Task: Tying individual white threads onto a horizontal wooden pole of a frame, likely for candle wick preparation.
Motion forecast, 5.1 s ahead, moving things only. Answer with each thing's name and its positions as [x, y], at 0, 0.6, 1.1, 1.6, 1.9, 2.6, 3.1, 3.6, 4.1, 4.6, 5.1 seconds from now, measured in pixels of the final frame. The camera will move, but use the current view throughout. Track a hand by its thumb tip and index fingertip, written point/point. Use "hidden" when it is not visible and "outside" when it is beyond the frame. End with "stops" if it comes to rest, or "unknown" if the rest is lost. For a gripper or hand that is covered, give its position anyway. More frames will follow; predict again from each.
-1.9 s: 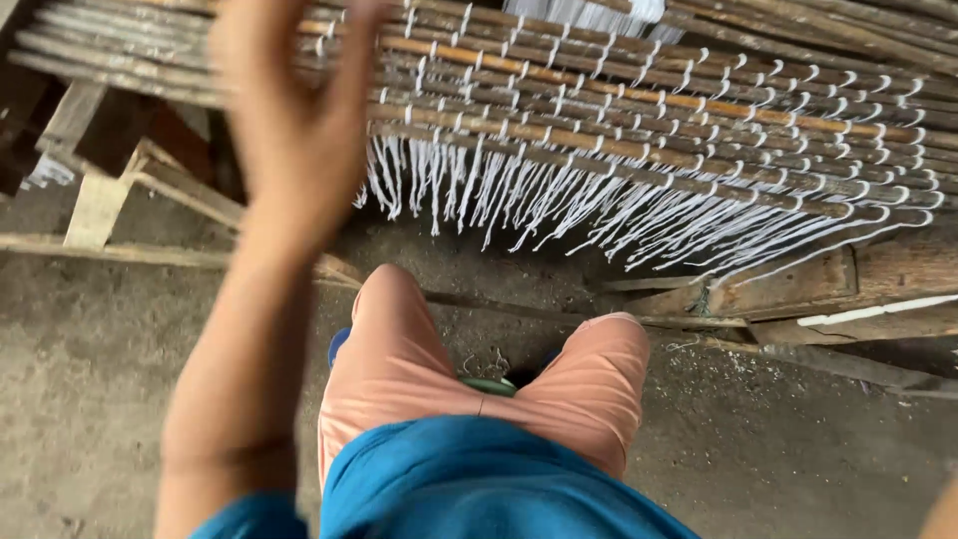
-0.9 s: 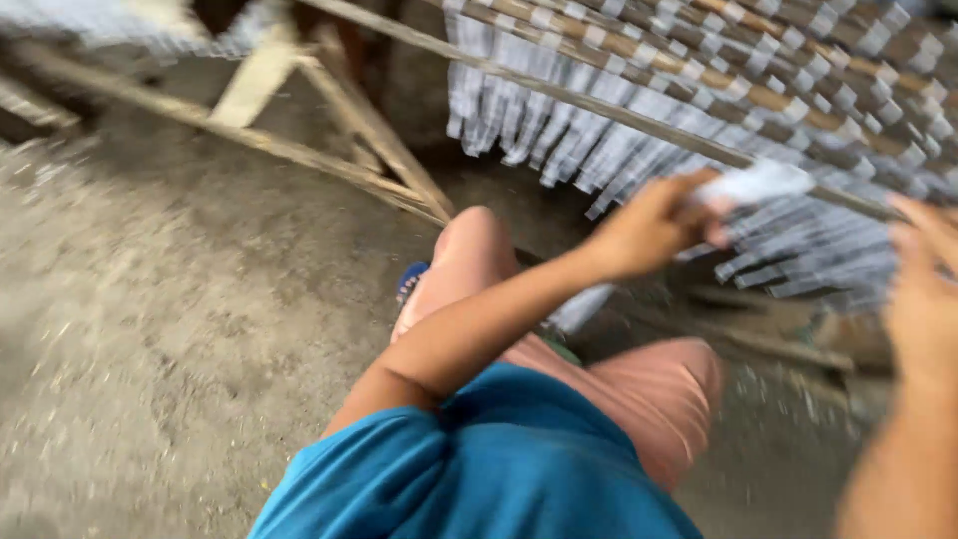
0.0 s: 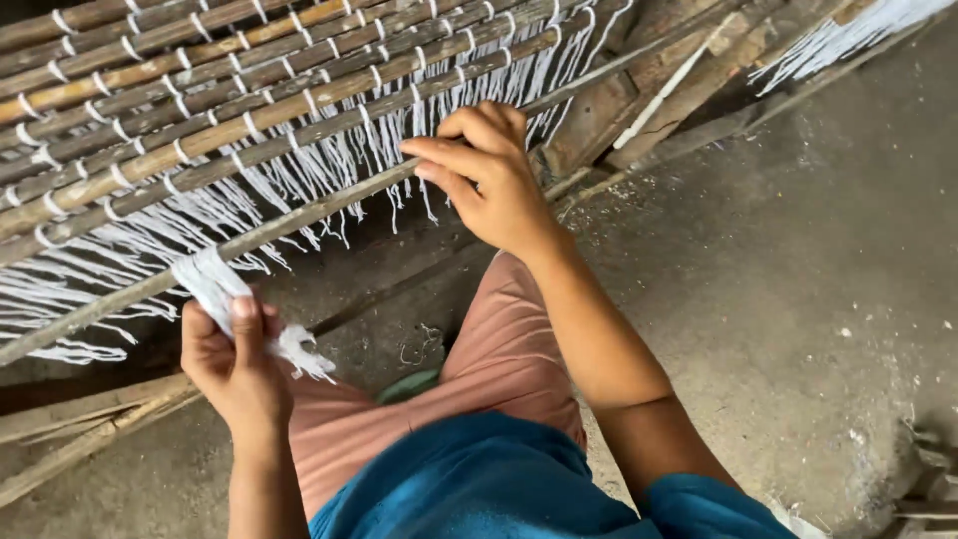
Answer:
thin wooden pole: [374, 184] [324, 184] stops
bundle of white threads: [225, 296] [240, 278] [238, 271] [222, 281] [205, 287] [222, 273] [224, 267] [235, 272] [220, 272] [201, 284] [203, 287]
pair of white threads: hidden hidden outside [81, 381] [507, 164] [559, 124] [591, 113] stops
pair of white threads: hidden hidden hidden hidden hidden hidden hidden [292, 231] [319, 260] [443, 199] [539, 145]
left hand: [240, 301]/[241, 313] [249, 293]/[257, 286] [256, 285]/[258, 280] [238, 291]/[253, 289] [227, 291]/[231, 300] [243, 281]/[249, 284] [236, 283]/[249, 279] [258, 289]/[255, 284] [240, 290]/[254, 292] [223, 292]/[236, 292] [227, 293]/[232, 295]
right hand: [418, 169]/[405, 142] [278, 273]/[265, 266] [283, 248]/[280, 238] [341, 206]/[342, 209] [548, 107]/[541, 127] [526, 160]/[509, 186] [264, 246]/[260, 236] [257, 244]/[258, 236] [310, 224]/[308, 219] [451, 157]/[445, 168] [569, 88]/[558, 111]

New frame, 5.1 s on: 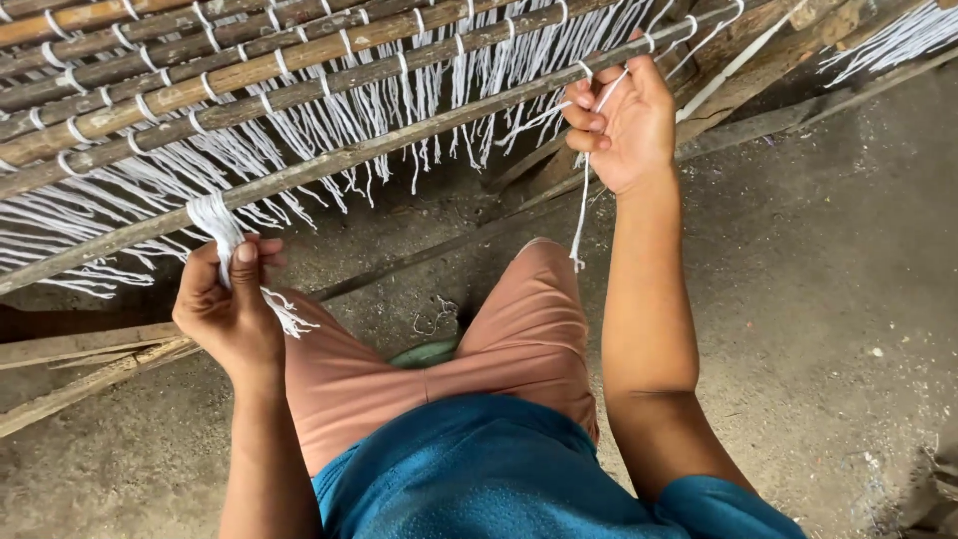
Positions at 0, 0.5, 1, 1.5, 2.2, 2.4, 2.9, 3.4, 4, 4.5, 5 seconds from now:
bundle of white threads: [223, 237] [234, 221] [241, 224] [235, 230] [221, 234] [221, 228] [240, 219] [225, 229] [226, 225] [224, 223] [215, 213]
pair of white threads: hidden hidden [322, 211] [320, 179] [482, 169] [507, 157] [523, 142] [514, 136] stops
pair of white threads: hidden hidden hidden hidden hidden hidden hidden [249, 223] [270, 193] [265, 234] [297, 244]
left hand: [247, 245]/[252, 248] [247, 249]/[261, 240] [246, 245]/[264, 239] [252, 251]/[261, 254] [243, 246]/[244, 258] [242, 248]/[241, 261] [251, 242]/[257, 235] [225, 257]/[244, 248] [225, 256]/[238, 242] [226, 247]/[239, 236] [215, 240]/[231, 230]
right hand: [625, 58]/[609, 83] [456, 213]/[455, 228] [290, 190]/[285, 186] [276, 198]/[282, 192] [494, 112]/[486, 142] [519, 109]/[517, 127] [434, 216]/[441, 230] [274, 205]/[268, 190] [281, 194]/[317, 198] [253, 201]/[252, 229] [275, 174]/[274, 192]

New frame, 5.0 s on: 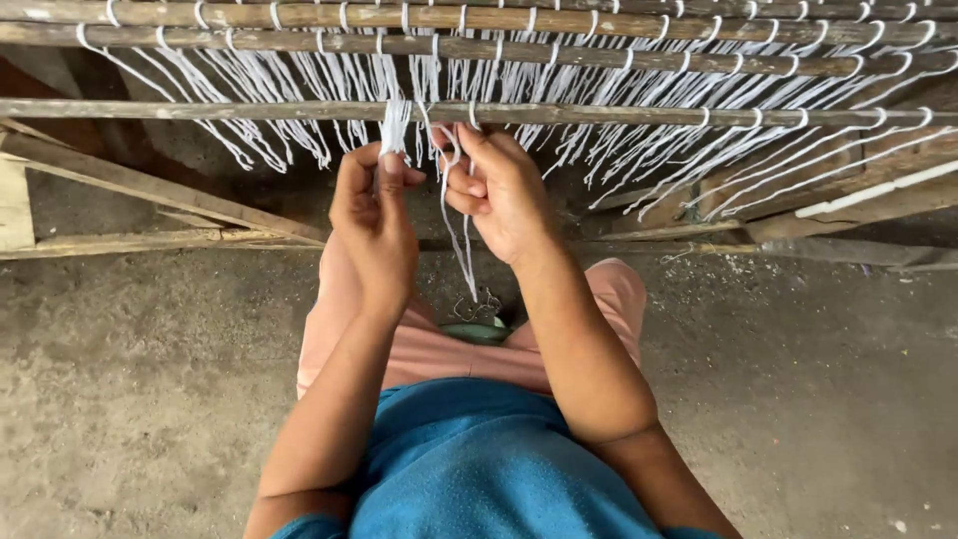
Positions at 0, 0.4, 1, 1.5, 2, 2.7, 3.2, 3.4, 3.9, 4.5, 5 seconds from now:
bundle of white threads: [394, 132] [357, 136] [353, 144] [358, 143] [367, 138] [357, 139] [363, 132] [362, 137] [360, 138] [362, 134] [263, 135]
pair of white threads: [457, 187] [484, 182] [562, 185] [568, 174] [593, 156] [593, 156] [593, 156] [593, 156] [593, 156] hidden hidden
pair of white threads: hidden hidden hidden hidden hidden [403, 137] [413, 176] [465, 178] [475, 174] [478, 153] [478, 153]
left hand: [384, 155]/[398, 152] [350, 156]/[360, 149] [353, 163]/[368, 167] [357, 164]/[371, 168] [356, 167]/[370, 157] [345, 165]/[361, 167] [352, 153]/[367, 151] [352, 157]/[365, 158] [352, 161]/[369, 163] [359, 157]/[365, 146] [257, 156]/[277, 150]
right hand: [457, 119]/[446, 134] [513, 129]/[491, 140] [597, 135]/[572, 157] [619, 132]/[565, 156] [441, 253]/[442, 260] [383, 130]/[393, 128] [432, 124]/[405, 137] [498, 125]/[470, 137] [535, 126]/[468, 148] [420, 203]/[420, 229] [354, 146]/[344, 136]

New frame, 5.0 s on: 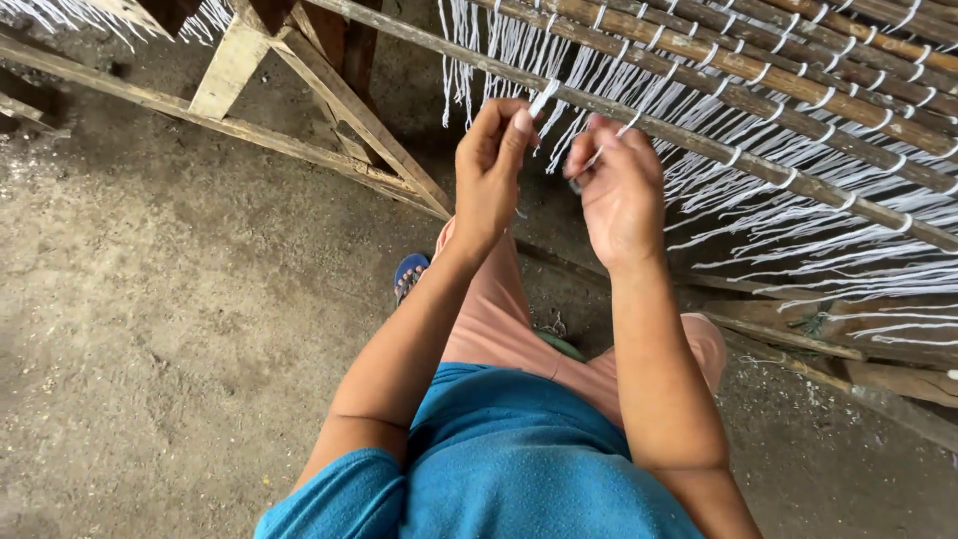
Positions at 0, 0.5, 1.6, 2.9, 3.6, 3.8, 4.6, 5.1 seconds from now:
bundle of white threads: [539, 102] [544, 114] [525, 97] [516, 104] [512, 113] [502, 106] [463, 88] [440, 68]
pair of white threads: [606, 145] [598, 140] [585, 152] [622, 155] [622, 155] [622, 155] hidden hidden
pair of white threads: hidden hidden hidden hidden hidden [521, 131] [535, 107] [526, 142]
left hand: [528, 117]/[538, 118] [529, 133]/[536, 138] [510, 120]/[512, 125] [497, 132]/[502, 126] [492, 146]/[498, 147] [474, 135]/[485, 140] [443, 113]/[449, 115] [426, 94]/[433, 99]
right hand: [596, 140]/[588, 128] [561, 116]/[568, 115] [575, 131]/[587, 131] [521, 283]/[530, 284] [522, 120]/[520, 133] [533, 123]/[536, 129] [492, 103]/[487, 99] [538, 100]/[493, 112]

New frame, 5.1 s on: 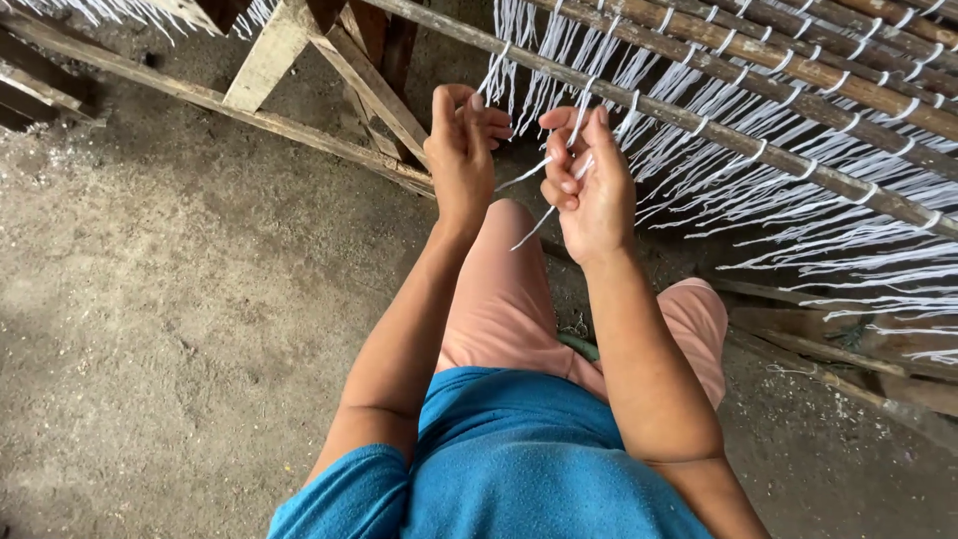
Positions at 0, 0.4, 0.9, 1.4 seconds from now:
pair of white threads: [576, 154] [558, 146] [585, 149] [572, 153]
right hand: [593, 112]/[543, 122] [570, 99]/[519, 129] [626, 111]/[564, 124] [620, 110]/[543, 134]

